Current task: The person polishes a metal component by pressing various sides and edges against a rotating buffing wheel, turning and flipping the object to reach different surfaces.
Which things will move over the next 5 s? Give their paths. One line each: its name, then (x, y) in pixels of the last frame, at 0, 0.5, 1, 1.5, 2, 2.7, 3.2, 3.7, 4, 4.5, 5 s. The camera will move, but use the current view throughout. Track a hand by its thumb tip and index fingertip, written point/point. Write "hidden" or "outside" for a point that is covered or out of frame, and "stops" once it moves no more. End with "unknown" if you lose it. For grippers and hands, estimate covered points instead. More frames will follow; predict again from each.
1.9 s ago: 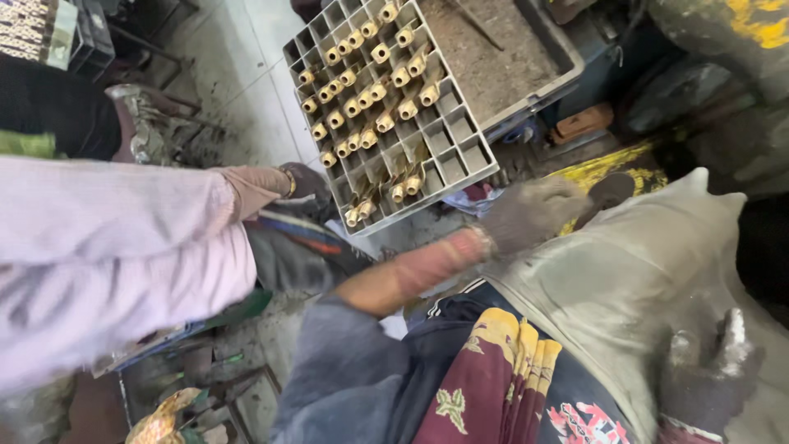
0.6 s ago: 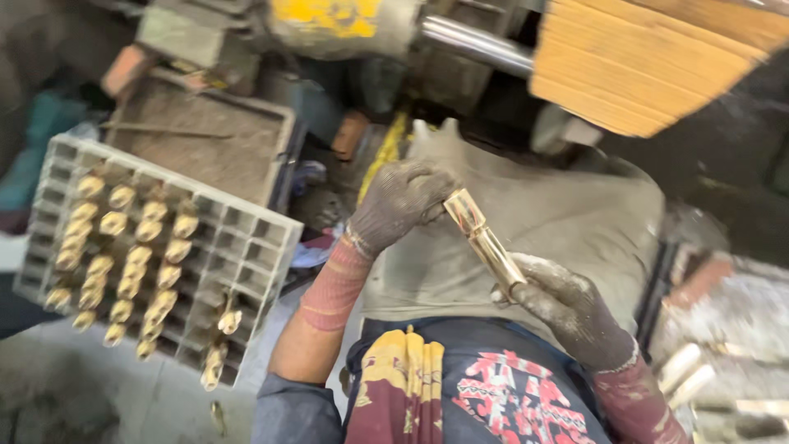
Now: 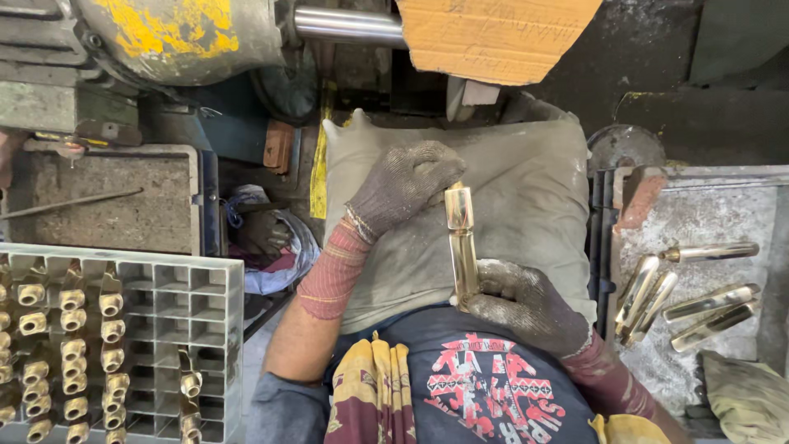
brass lever handle: (462, 243) (460, 247) (469, 261) (476, 217) (450, 213) (404, 183) (373, 167) (367, 165) (377, 167) (353, 173) (429, 196)
reddish polishing compound bar: (642, 200) (642, 200) (642, 200) (642, 200) (642, 200) (656, 194) (559, 183) (450, 171) (448, 170) (511, 136) (634, 196)
left hand: (448, 180)/(461, 167) (455, 175)/(464, 172) (462, 204)/(476, 184) (430, 263)/(432, 231) (405, 238)/(413, 230) (378, 223)/(381, 211) (358, 217)/(359, 204) (351, 214)/(350, 198) (357, 213)/(357, 197) (337, 220)/(339, 212) (401, 229)/(398, 225)
right hand: (469, 306)/(460, 295) (468, 307)/(459, 295) (478, 253)/(473, 200) (490, 218)/(492, 179) (584, 200)/(598, 178) (639, 201)/(654, 199) unknown

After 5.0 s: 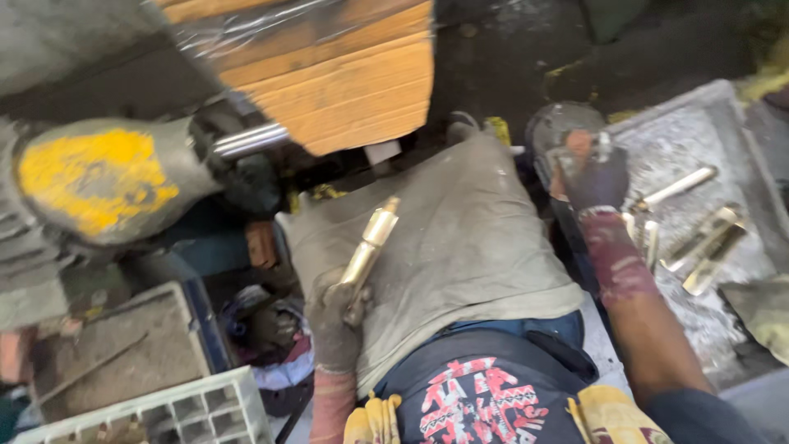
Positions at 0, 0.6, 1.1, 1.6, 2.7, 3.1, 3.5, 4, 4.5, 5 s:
brass lever handle: (369, 247) (380, 256) (368, 219) (373, 202) (372, 202) (372, 202) (370, 201) (371, 202) (400, 215) (408, 253)
left hand: (353, 287)/(352, 283) (354, 297)/(358, 283) (349, 244)/(348, 223) (350, 214)/(353, 196) (341, 210)/(350, 193) (337, 201)/(350, 193) (331, 206)/(347, 195) (326, 205)/(346, 194) (382, 250)/(393, 244) (430, 322)/(434, 303)
right hand: (560, 153)/(594, 136) (415, 223)/(409, 206) (396, 187)/(386, 188) (401, 169)/(384, 178) (391, 205)/(393, 190) (388, 201)/(395, 181) (394, 194)/(395, 171) (396, 198)/(397, 189) (418, 200)/(415, 190) (403, 185)/(381, 207)

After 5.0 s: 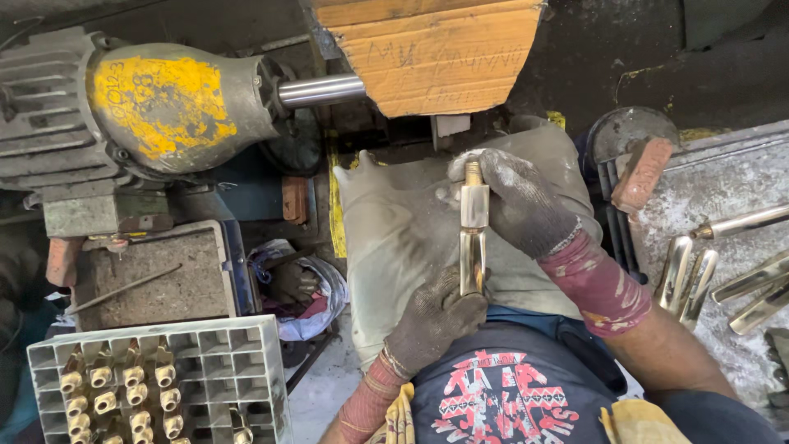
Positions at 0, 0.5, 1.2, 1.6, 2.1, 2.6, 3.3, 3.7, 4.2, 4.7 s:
brass lever handle: (473, 228) (473, 227) (458, 212) (471, 224) (476, 192) (479, 167) (477, 166) (468, 164) (465, 165) (455, 161)
left hand: (481, 301)/(485, 284) (486, 298)/(482, 295) (484, 304)/(469, 262) (386, 233)/(361, 211) (415, 143)/(433, 147) (431, 136)/(460, 138) (431, 133)/(454, 145) (429, 139)/(450, 145) (427, 133)/(452, 147) (427, 137)/(431, 142)
right hand: (487, 157)/(456, 177) (490, 152)/(456, 168) (468, 280)/(444, 256) (484, 269)/(476, 261) (495, 234)/(480, 181) (493, 188)/(475, 157) (485, 196)/(470, 169) (474, 200)/(463, 185) (487, 195)/(476, 183) (481, 190)/(471, 182)

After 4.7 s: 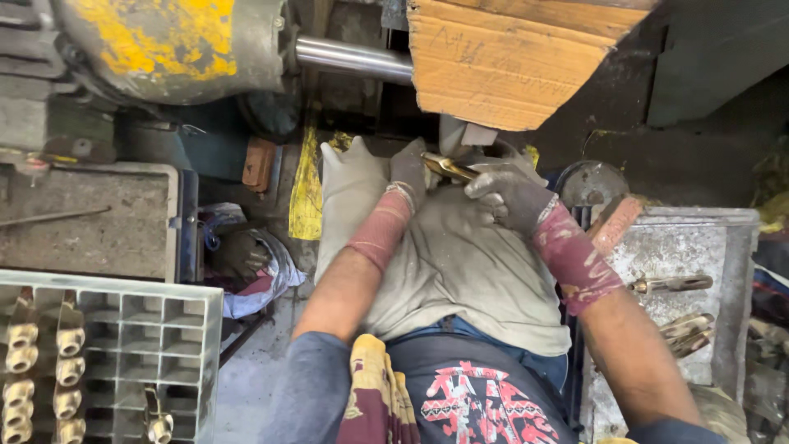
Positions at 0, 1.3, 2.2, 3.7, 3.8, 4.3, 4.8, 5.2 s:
brass lever handle: (454, 170) (488, 252) (490, 259) (480, 177) (480, 177) (474, 175) stops
left hand: (425, 137)/(426, 143) (488, 157)/(514, 137) (486, 172)/(501, 151) (415, 121)/(457, 150) (413, 123)/(463, 147) (418, 127)/(461, 141) (416, 127)/(452, 138) (419, 124)/(460, 139)
right hand: (480, 208)/(473, 198) (465, 325)/(487, 288) (486, 313)/(508, 265) (498, 198)/(492, 184) (486, 186)/(495, 176) (481, 179)/(481, 178) (477, 191)/(478, 177) (473, 188)/(472, 179)

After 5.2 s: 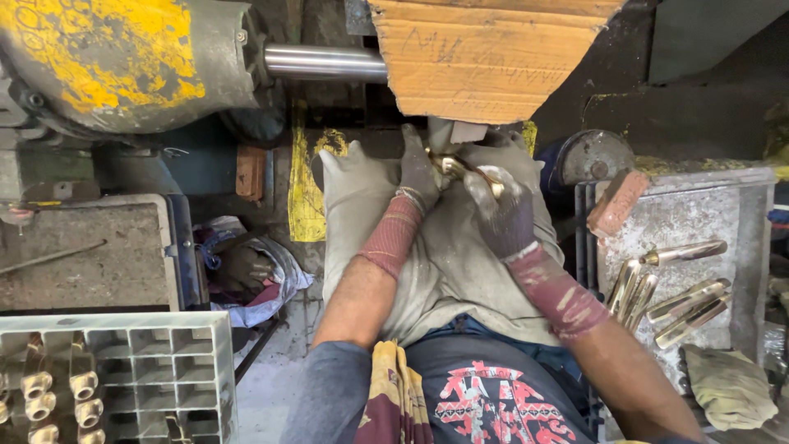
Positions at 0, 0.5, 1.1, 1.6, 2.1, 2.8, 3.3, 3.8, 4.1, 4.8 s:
brass lever handle: (467, 174) (471, 177) (453, 193) (498, 296) (491, 293) (444, 188) (443, 187) (439, 190) (452, 195) (499, 234)
left hand: (406, 122)/(452, 132) (411, 125)/(447, 134) (389, 147)/(409, 140) (513, 207)/(539, 172) (502, 199)/(522, 175) (412, 129)/(450, 148) (413, 132)/(436, 133) (409, 134)/(425, 128) (418, 134)/(445, 139) (430, 281)/(432, 263)
right hand: (468, 188)/(466, 179) (479, 191)/(468, 170) (475, 232)/(476, 209) (505, 339)/(479, 300) (498, 335)/(469, 296) (463, 186)/(435, 197) (462, 182)/(437, 186) (459, 185)/(433, 193) (473, 202)/(444, 208) (464, 286)/(450, 254)

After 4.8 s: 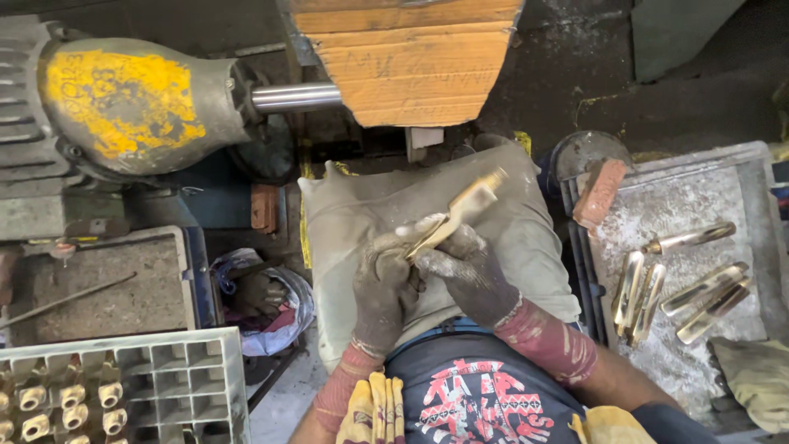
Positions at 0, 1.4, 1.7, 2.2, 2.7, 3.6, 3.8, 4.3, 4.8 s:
brass lever handle: (457, 213) (430, 172) (427, 172) (425, 172) (420, 168) (429, 229) (428, 235) (426, 237) (415, 225)
left hand: (400, 261)/(405, 247) (395, 150)/(401, 154) (393, 155)/(399, 158) (394, 157)/(401, 160) (389, 154)/(395, 158) (352, 229)/(356, 221) (352, 237)/(356, 227) (351, 243)/(355, 237) (362, 239)/(364, 219)
right hand: (425, 260)/(414, 234) (474, 173)/(464, 169) (467, 168)/(462, 169) (460, 165)/(452, 169) (449, 161)/(447, 164) (503, 223)/(484, 224) (491, 241)/(490, 224) (508, 229)/(485, 226) (476, 215)/(478, 208)

